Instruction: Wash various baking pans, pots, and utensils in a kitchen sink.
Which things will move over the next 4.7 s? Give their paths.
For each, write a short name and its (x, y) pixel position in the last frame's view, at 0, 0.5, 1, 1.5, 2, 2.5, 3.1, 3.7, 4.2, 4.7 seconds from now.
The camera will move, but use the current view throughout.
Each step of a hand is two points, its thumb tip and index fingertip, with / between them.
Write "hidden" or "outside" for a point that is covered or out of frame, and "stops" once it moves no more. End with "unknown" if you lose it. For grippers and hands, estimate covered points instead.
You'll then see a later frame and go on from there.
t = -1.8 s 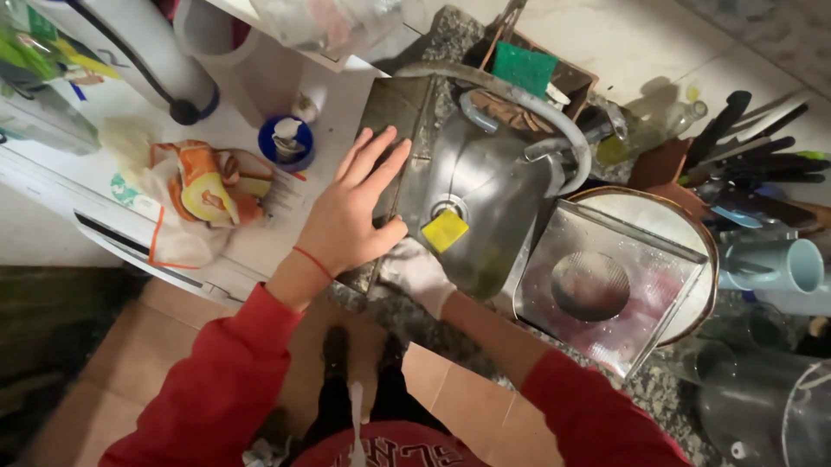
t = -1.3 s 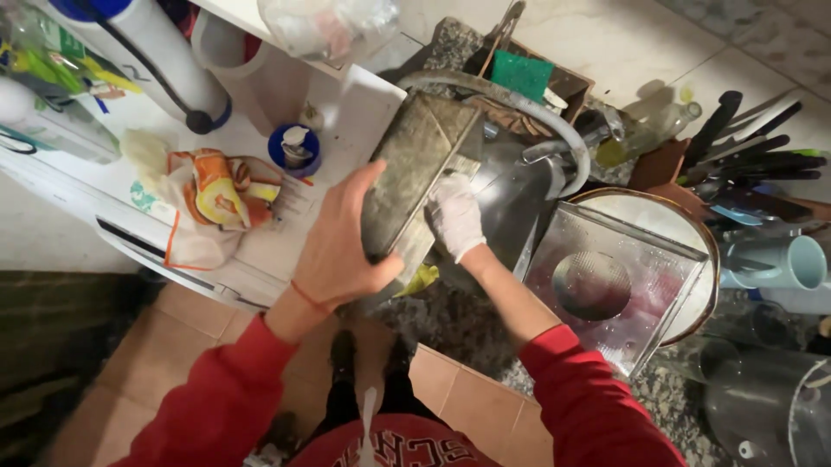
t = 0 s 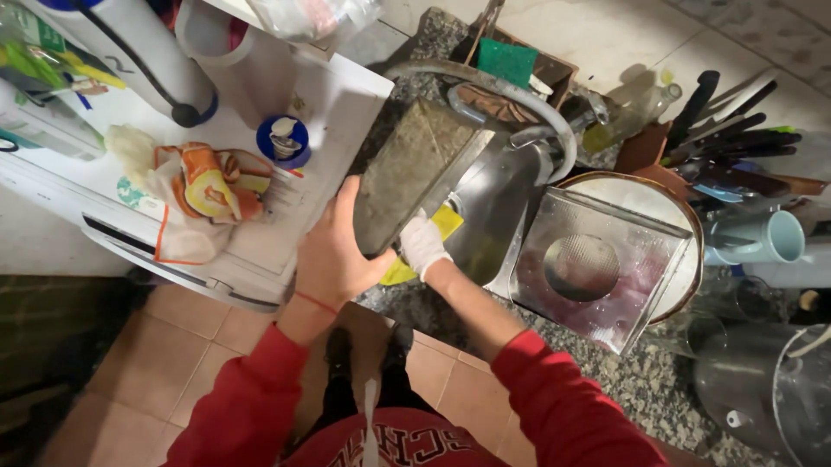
square metal baking pan: (415, 182) (403, 181) (396, 184) (435, 195) (413, 202) (414, 256) (421, 268) (417, 250) (418, 261) (422, 259)
steel wool scrubber: hidden (421, 193) (390, 208) (446, 174) (382, 216) (389, 184) (418, 169) (424, 189) (423, 178) (421, 193)
left hand: (392, 249)/(351, 174) (376, 238)/(332, 170) (371, 244)/(325, 176) (390, 247)/(355, 178) (352, 225)/(336, 157) (343, 234)/(366, 200) (346, 239)/(387, 190) (345, 220)/(383, 176) (339, 231)/(384, 188) (349, 226)/(391, 183)
right hand: (401, 233)/(395, 226) (422, 203)/(430, 190) (383, 212)/(385, 213) (439, 175)/(444, 168) (380, 227)/(381, 213) (384, 205)/(381, 179) (413, 179)/(423, 153) (405, 207)/(428, 188) (400, 203)/(424, 171) (406, 209)/(414, 204)

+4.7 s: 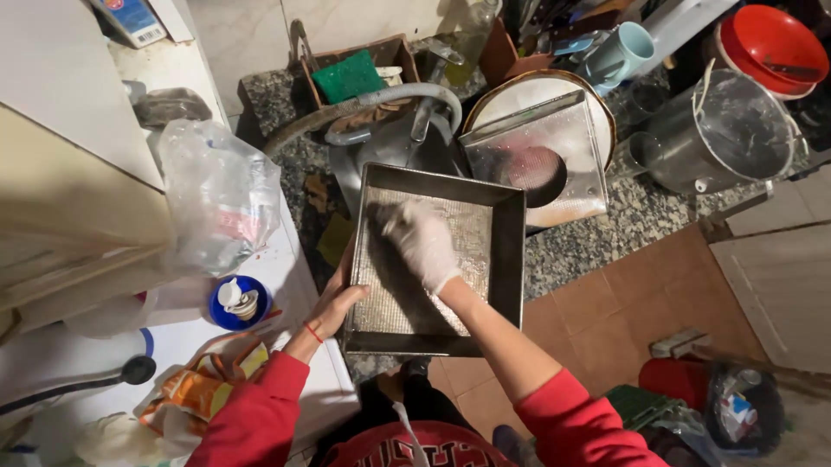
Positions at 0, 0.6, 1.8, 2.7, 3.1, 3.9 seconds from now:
square metal baking pan: (436, 261) (445, 258) (457, 244) (427, 263) (409, 261) (422, 267)
steel wool scrubber: (387, 217) (380, 196) (378, 295) (457, 219) (436, 219) (441, 237)
left hand: (364, 292)/(358, 231) (369, 296)/(364, 231) (396, 257)/(387, 214) (385, 268)/(369, 219) (376, 290)/(361, 220) (400, 307)/(399, 232)
right hand: (388, 238)/(390, 230) (382, 209)/(378, 200) (387, 306)/(372, 300) (453, 234)/(447, 228) (432, 221)/(436, 219) (436, 258)/(438, 247)

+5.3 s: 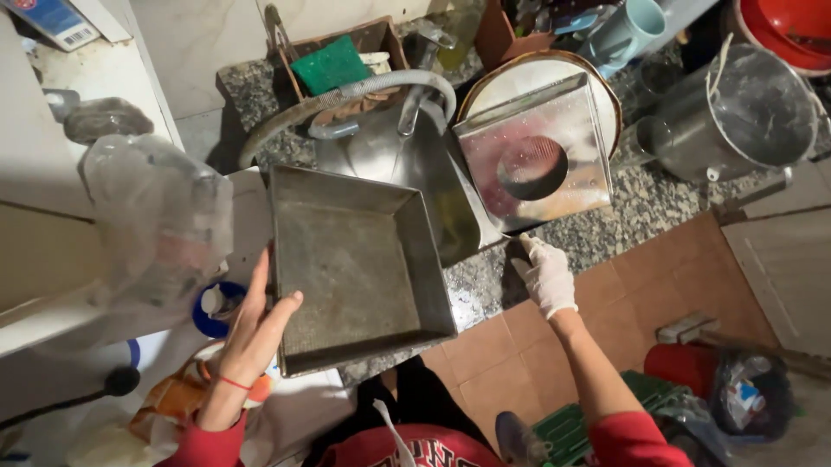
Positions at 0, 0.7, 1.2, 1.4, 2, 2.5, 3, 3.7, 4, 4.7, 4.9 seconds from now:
square metal baking pan: (357, 269) (372, 220) (422, 217) (439, 212) (391, 233) (353, 223) (380, 232) (363, 220) (365, 220) (403, 224) (401, 224)
left hand: (294, 296)/(270, 245) (311, 246)/(287, 212) (341, 236)/(353, 235) (365, 227)/(375, 231) (327, 236)/(329, 229) (329, 271)/(294, 261) (298, 298)/(308, 278) (337, 267)/(296, 256) (372, 286)/(330, 270) (336, 269)/(337, 265) (356, 276)/(317, 266)
right hand: (513, 261)/(520, 237) (426, 178)/(421, 180) (489, 180)/(482, 181) (519, 177)/(508, 171) (449, 199)/(435, 177) (451, 208)/(444, 212) (432, 251)/(429, 239) (432, 175)/(438, 162) (412, 247)/(406, 240) (460, 213)/(460, 196) (451, 215)/(451, 189)

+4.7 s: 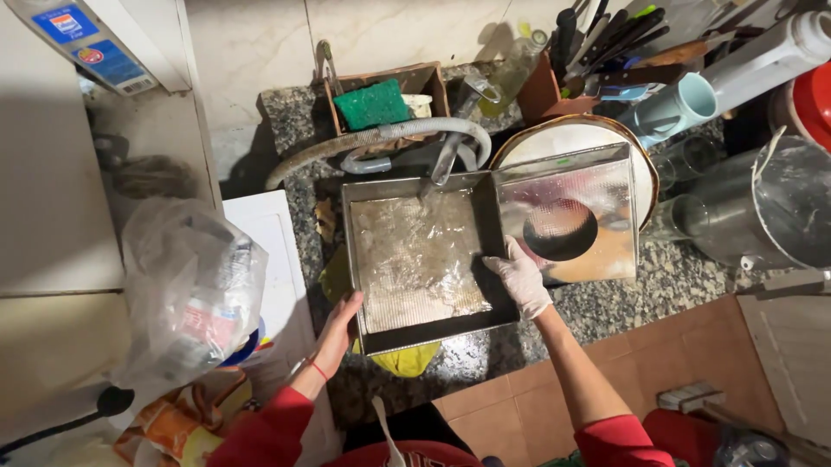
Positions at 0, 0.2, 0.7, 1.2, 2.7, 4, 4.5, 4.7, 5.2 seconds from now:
square metal baking pan: (426, 262) (425, 263) (429, 260) (419, 255) (435, 224) (426, 225) (460, 228) (467, 229) (554, 201)
left hand: (353, 298)/(353, 290) (372, 309)/(334, 289) (367, 276)/(355, 232) (373, 211)/(376, 212) (419, 244)/(409, 232) (429, 193)/(409, 182) (415, 193)/(412, 203) (410, 199)/(420, 216) (473, 181)/(481, 180)
right hand: (486, 262)/(488, 243) (477, 263)/(480, 235) (480, 279)/(489, 255) (471, 304)/(458, 299) (471, 226)/(465, 229) (489, 216)/(479, 215) (535, 236)/(519, 232) (550, 244)/(533, 238) (652, 211)/(636, 221)

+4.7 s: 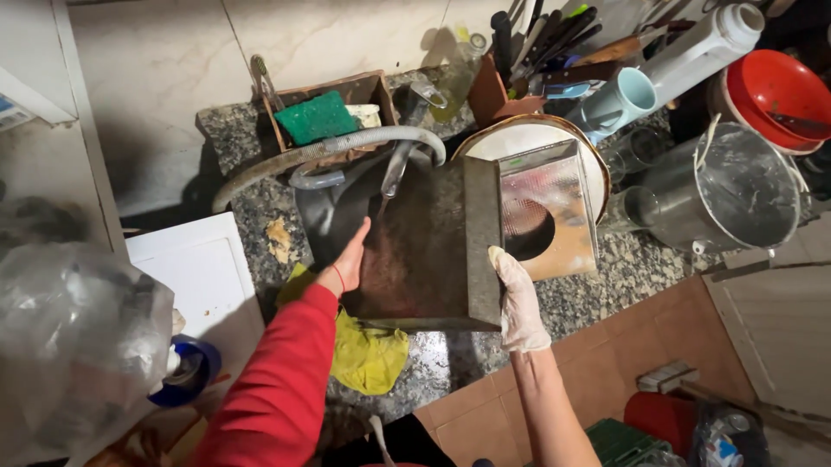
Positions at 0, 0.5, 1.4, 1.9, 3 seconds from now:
square metal baking pan: (426, 244) (506, 209) (519, 201) (523, 200) (528, 205)
left hand: (367, 219)/(380, 233) (425, 197)/(435, 193) (461, 199)/(453, 193) (465, 203)/(453, 191) (457, 258)/(451, 233)
right hand: (503, 255)/(488, 249) (596, 213)/(583, 224) (599, 191)/(591, 192) (606, 189)/(603, 185) (689, 249)/(686, 233)

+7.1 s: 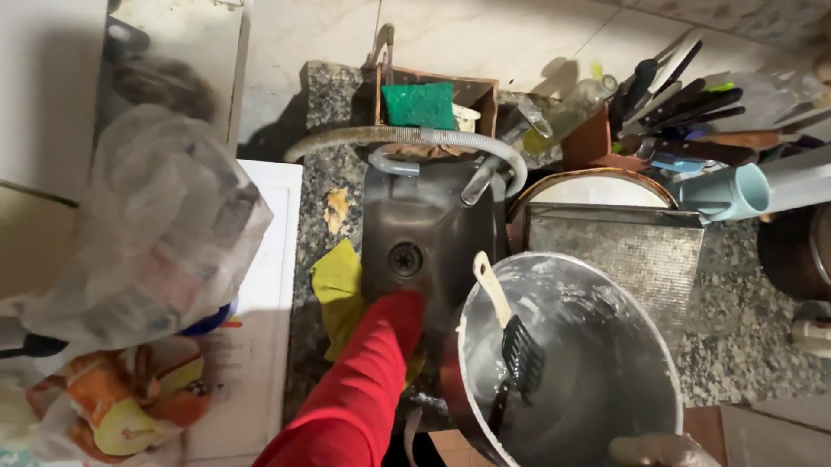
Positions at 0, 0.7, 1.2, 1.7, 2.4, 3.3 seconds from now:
yellow sponge: hidden (402, 280) (360, 314) (364, 321) (365, 328) (362, 331)
large metal pot with a spatula: hidden (517, 334) (476, 292) (460, 253) (444, 251) (429, 254)
left hand: (439, 311)/(438, 300) (394, 283)/(393, 252) (360, 311)/(361, 282) (358, 315)/(359, 284) (360, 319)/(360, 289) (359, 322)/(360, 293)

